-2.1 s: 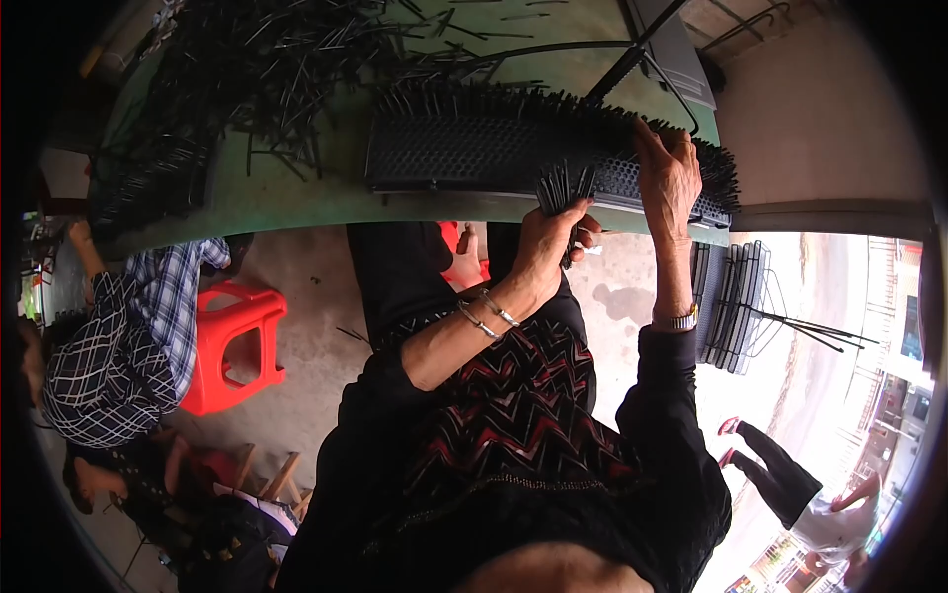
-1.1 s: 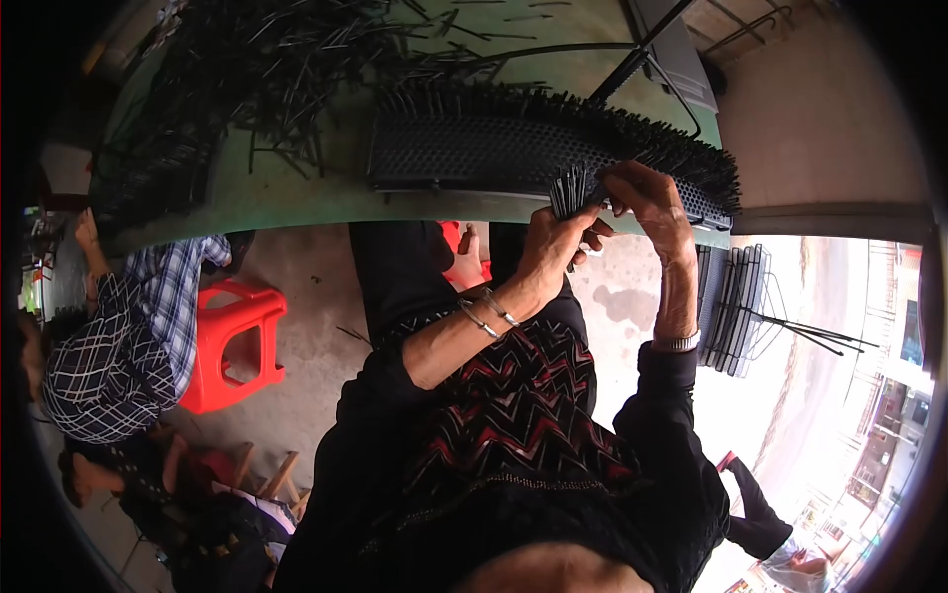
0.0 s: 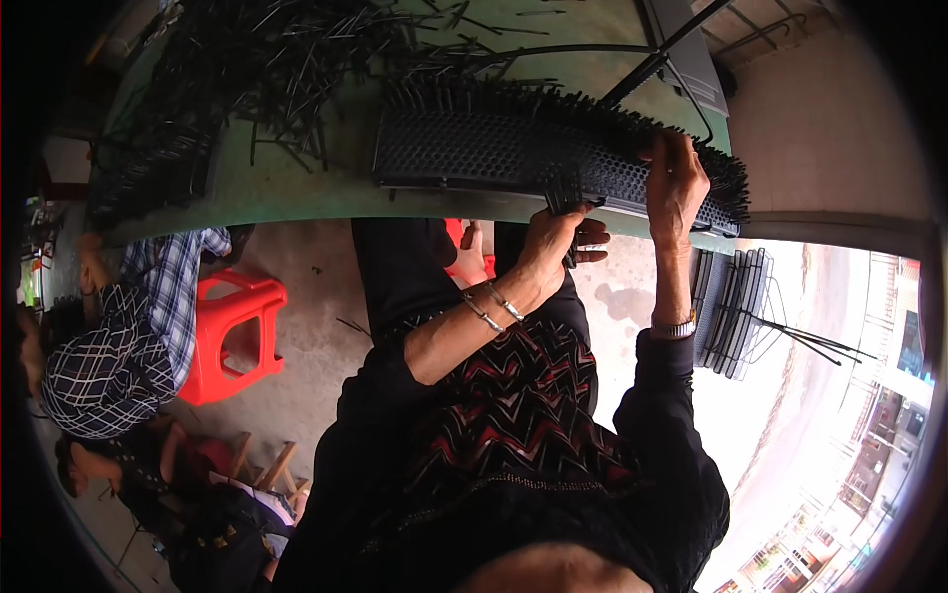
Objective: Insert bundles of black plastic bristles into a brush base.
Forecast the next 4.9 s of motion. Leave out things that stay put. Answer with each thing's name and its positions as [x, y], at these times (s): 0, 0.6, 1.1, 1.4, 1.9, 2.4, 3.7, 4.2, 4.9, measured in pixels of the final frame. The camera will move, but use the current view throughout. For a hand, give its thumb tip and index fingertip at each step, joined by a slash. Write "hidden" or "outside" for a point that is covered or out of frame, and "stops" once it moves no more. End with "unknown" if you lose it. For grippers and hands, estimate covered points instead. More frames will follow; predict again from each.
bundle of black plastic bristles: [563, 194] [562, 193] [378, 131] [319, 114] [347, 105] [344, 109] [532, 232] [520, 237] [522, 237]
left hand: [585, 205]/[593, 209] [583, 204]/[589, 209] [404, 122]/[416, 132] [340, 112]/[346, 117] [370, 106]/[377, 110] [368, 109]/[375, 114] [563, 245]/[572, 261] [550, 240]/[549, 271] [548, 243]/[555, 263]
right hand: [662, 139]/[661, 135] [658, 132]/[656, 127] [653, 133]/[649, 129] [643, 129]/[640, 122] [645, 141]/[645, 123] [660, 202]/[645, 204] [585, 222]/[584, 227] [585, 222]/[579, 223] [589, 223]/[581, 216]

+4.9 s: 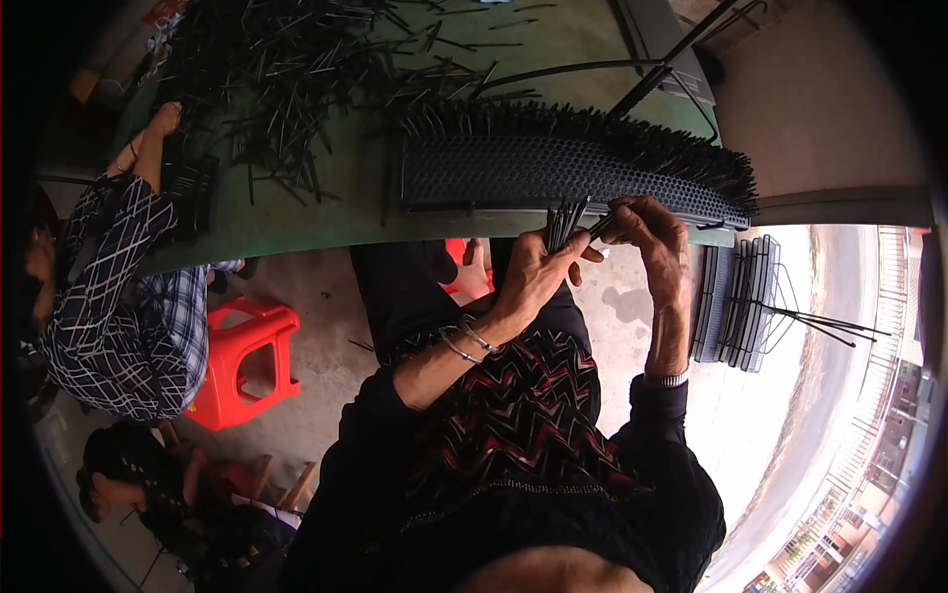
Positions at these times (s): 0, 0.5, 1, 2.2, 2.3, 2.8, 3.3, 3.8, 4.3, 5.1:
bundle of black plastic bristles: [561, 227] [556, 209] [566, 206] [572, 199] [572, 199] [589, 207] [563, 194] [567, 202] [571, 199] [584, 205]
left hand: [588, 230]/[594, 251] [581, 215]/[588, 222] [586, 211]/[600, 219] [590, 202]/[600, 212] [592, 199]/[604, 211] [609, 212]/[619, 225] [586, 194]/[593, 207] [587, 207]/[597, 211] [594, 201]/[604, 210] [607, 205]/[618, 222]
right hand: [623, 208]/[613, 204] [682, 170]/[676, 163] [666, 144]/[665, 136] [645, 135]/[646, 123] [646, 139]/[650, 125] [621, 189]/[613, 186] [642, 180]/[634, 178] [653, 135]/[652, 132] [633, 134]/[633, 119] [618, 192]/[613, 191]

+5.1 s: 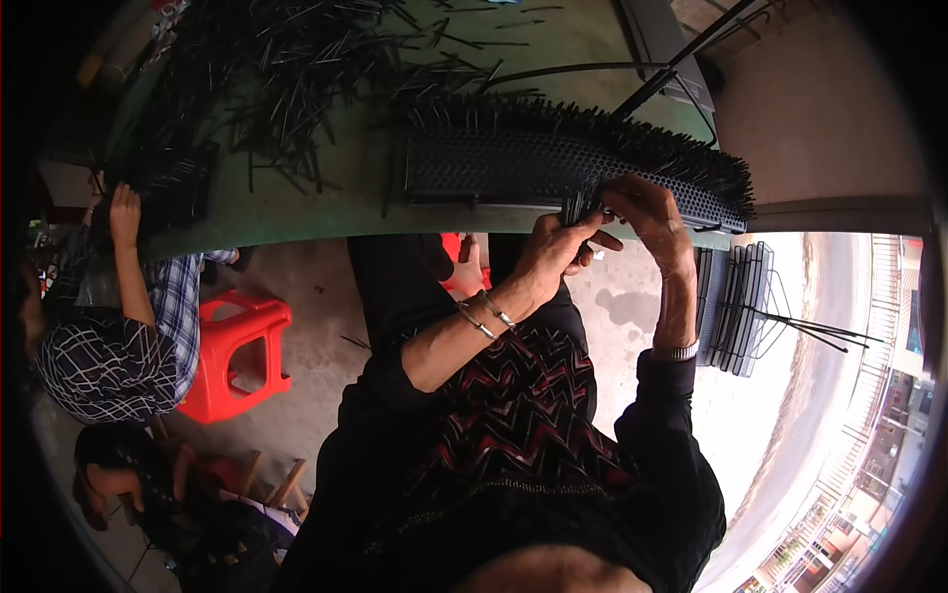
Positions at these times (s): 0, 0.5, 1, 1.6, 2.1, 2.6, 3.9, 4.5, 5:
left hand: [601, 211]/[612, 227] [583, 202]/[592, 213] [581, 204]/[591, 211] [586, 203]/[588, 217] [595, 203]/[600, 221] [598, 207]/[603, 224] [593, 201]/[605, 210] [603, 208]/[617, 220] [607, 214]/[617, 230]
right hand: [613, 197]/[608, 194] [663, 169]/[665, 167] [665, 154]/[665, 151] [644, 146]/[646, 141] [634, 165]/[641, 143] [638, 195]/[632, 193] [663, 152]/[662, 137] [665, 157]/[673, 147] [621, 195]/[614, 198]

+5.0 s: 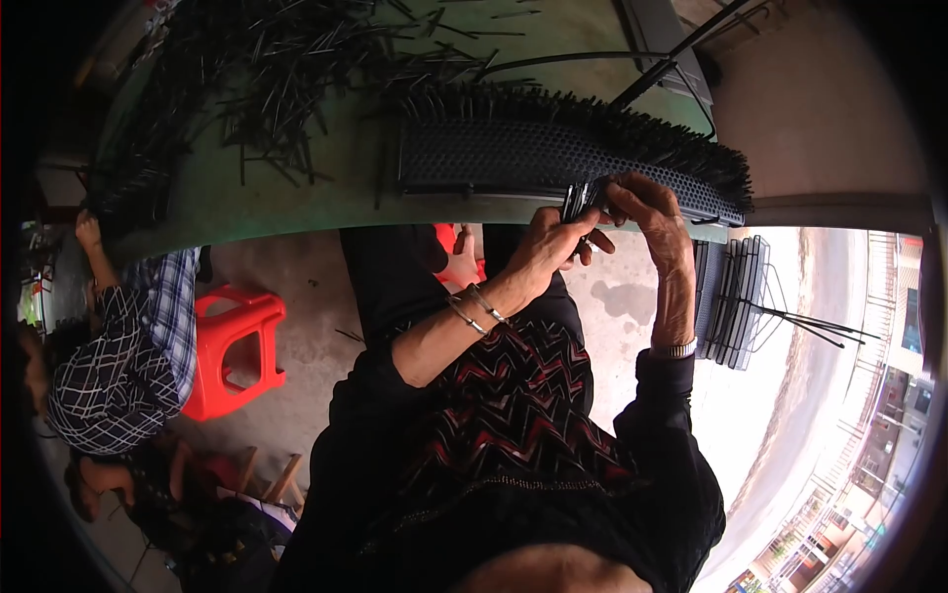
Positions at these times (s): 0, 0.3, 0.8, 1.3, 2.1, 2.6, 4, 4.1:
bundle of black plastic bristles: [579, 205] [578, 204] [549, 188] [562, 196] stops
left hand: [599, 207]/[610, 223] [600, 206]/[612, 222] [570, 182]/[582, 198] [580, 204]/[594, 210] [568, 190]/[587, 207] [566, 188]/[585, 205] [575, 194]/[586, 208] [575, 194]/[586, 209]
right hand: [613, 188]/[606, 191] [613, 185]/[606, 185] [646, 170]/[641, 169] [651, 130]/[652, 127] [653, 124]/[657, 126] [646, 116]/[649, 116] [626, 121]/[629, 117] [625, 121]/[628, 116]

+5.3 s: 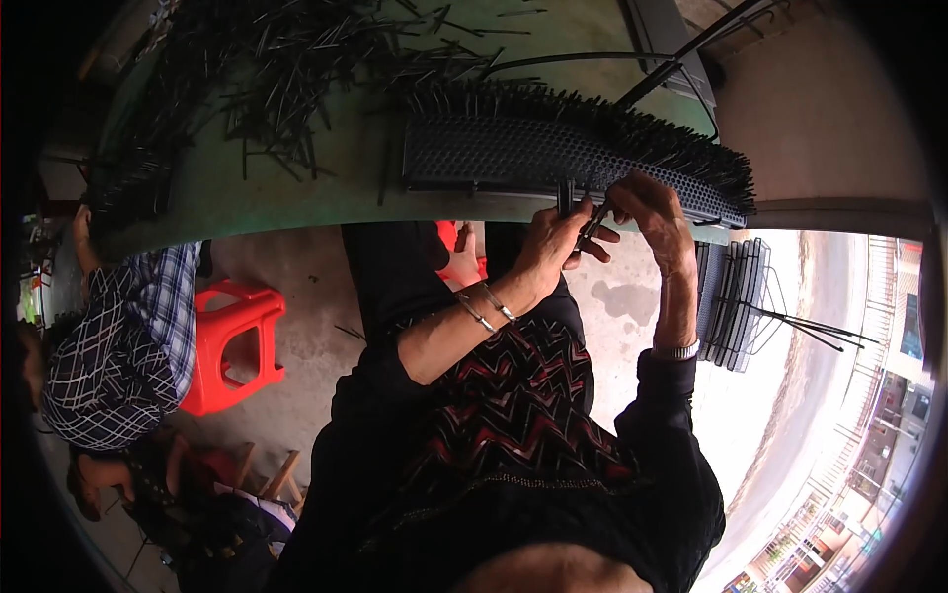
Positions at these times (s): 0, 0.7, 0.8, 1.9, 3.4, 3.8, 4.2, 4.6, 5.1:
bundle of black plastic bristles: [566, 200] [564, 201] [564, 199] [573, 198] [564, 191] [576, 186] [579, 187] [579, 184] [564, 182]
left hand: [594, 200]/[607, 217] [576, 200]/[591, 210] [578, 200]/[592, 210] [596, 197]/[610, 213] [577, 193]/[588, 210] [589, 191]/[603, 206] [592, 191]/[606, 206] [589, 189]/[605, 205] [575, 182]/[588, 204]
right hand: [619, 194]/[614, 193] [667, 145]/[667, 145] [666, 144]/[665, 144] [646, 156]/[646, 139] [648, 126]/[645, 118] [631, 122]/[631, 110] [622, 118]/[622, 110] [614, 155]/[616, 140] [663, 152]/[659, 147]

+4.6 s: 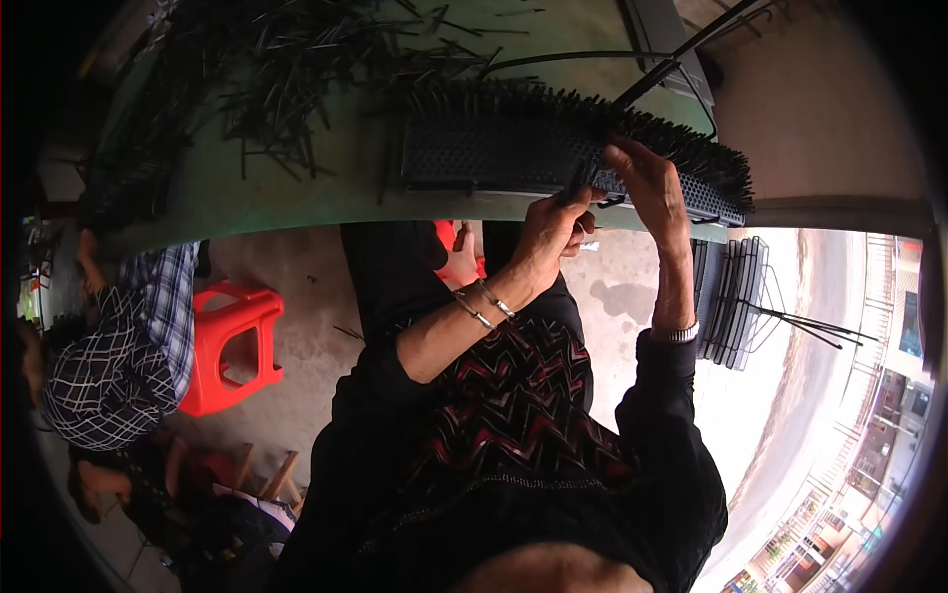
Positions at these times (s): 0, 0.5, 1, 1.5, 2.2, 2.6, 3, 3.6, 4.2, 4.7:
left hand: [587, 187]/[603, 203] [574, 181]/[586, 203] [584, 193]/[599, 209] [584, 189]/[598, 212] [585, 189]/[608, 215] [590, 191]/[610, 216] [602, 199]/[618, 225] [588, 191]/[606, 222] [593, 196]/[608, 231] [596, 196]/[610, 231]
right hand: [612, 153]/[614, 139] [661, 151]/[657, 145] [655, 141]/[658, 138] [654, 142]/[654, 138] [630, 138]/[630, 126] [626, 140]/[627, 124] [611, 189]/[607, 184] [647, 134]/[648, 129] [644, 120]/[642, 118] [629, 119]/[628, 113]

